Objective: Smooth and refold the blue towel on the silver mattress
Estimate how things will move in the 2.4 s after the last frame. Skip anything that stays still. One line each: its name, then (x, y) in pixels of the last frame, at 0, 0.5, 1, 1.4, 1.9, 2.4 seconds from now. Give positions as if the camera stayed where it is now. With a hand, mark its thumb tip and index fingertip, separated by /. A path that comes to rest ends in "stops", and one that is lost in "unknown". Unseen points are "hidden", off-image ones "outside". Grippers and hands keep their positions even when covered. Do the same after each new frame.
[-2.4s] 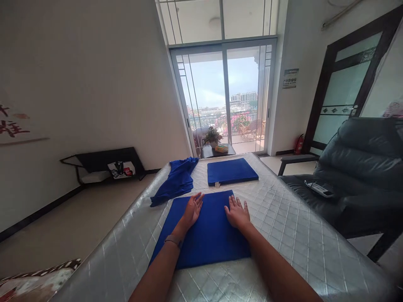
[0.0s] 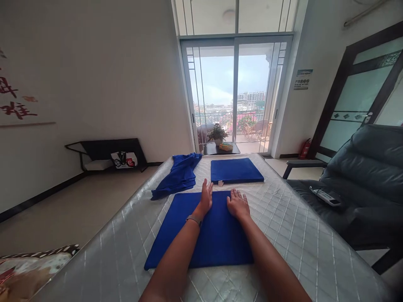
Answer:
left hand: (205, 180)/(211, 180) (167, 185)/(177, 181) (167, 185)/(176, 179) (191, 190)/(192, 187) (197, 196)/(197, 195) (233, 199)/(233, 195)

